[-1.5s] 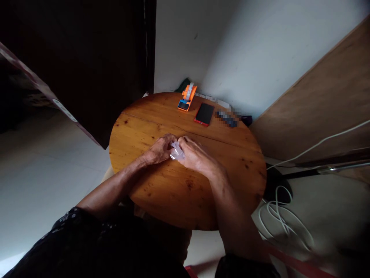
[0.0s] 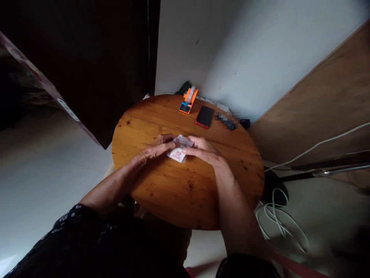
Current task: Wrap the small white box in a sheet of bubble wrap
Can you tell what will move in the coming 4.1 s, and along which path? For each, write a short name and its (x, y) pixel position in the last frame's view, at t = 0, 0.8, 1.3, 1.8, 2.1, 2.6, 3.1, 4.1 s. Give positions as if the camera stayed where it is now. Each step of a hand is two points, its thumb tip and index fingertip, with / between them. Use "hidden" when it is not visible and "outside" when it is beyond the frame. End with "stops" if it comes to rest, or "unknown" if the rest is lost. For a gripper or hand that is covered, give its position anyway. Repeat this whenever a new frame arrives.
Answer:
right hand: (181, 151)/(181, 147) (184, 141)/(183, 143) (183, 136)/(184, 143) (180, 141)/(183, 149) (184, 140)/(180, 143) (183, 143)/(179, 145) stops

